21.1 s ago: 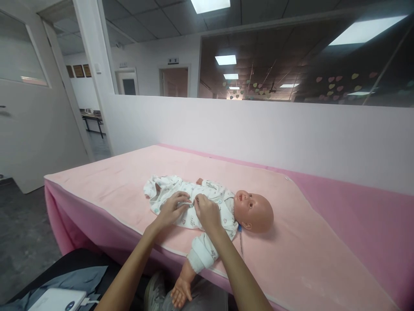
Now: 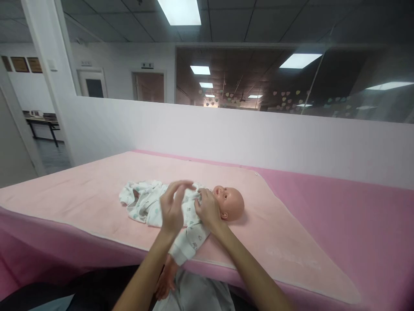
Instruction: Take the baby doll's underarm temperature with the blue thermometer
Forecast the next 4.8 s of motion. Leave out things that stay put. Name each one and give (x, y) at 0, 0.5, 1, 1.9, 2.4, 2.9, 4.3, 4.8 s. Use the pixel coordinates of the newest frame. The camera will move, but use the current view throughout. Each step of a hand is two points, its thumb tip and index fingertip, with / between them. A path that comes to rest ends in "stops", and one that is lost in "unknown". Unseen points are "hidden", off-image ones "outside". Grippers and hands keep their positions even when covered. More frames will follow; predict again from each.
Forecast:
left hand: (188, 197)/(199, 203) (197, 197)/(200, 197) (194, 195)/(197, 196) (195, 196)/(199, 196) (188, 203)/(191, 194) (184, 201)/(186, 201) (184, 201)/(187, 196) (182, 202)/(187, 194)
right hand: (200, 199)/(198, 195) (199, 199)/(196, 195) (199, 198)/(197, 195) (200, 198)/(196, 195) (200, 200)/(194, 196) (198, 202)/(193, 199) (191, 203)/(190, 204) (192, 205)/(192, 205)

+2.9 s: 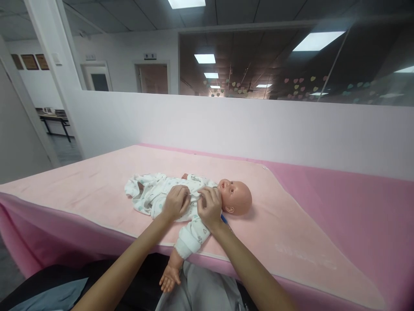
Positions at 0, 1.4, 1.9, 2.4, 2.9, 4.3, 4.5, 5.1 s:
left hand: (188, 196)/(190, 195) (189, 195)/(192, 190) (187, 196)/(191, 188) (178, 198)/(183, 195) (174, 197)/(176, 197) (174, 196)/(177, 196) (174, 195)/(177, 194) (177, 199)/(180, 197)

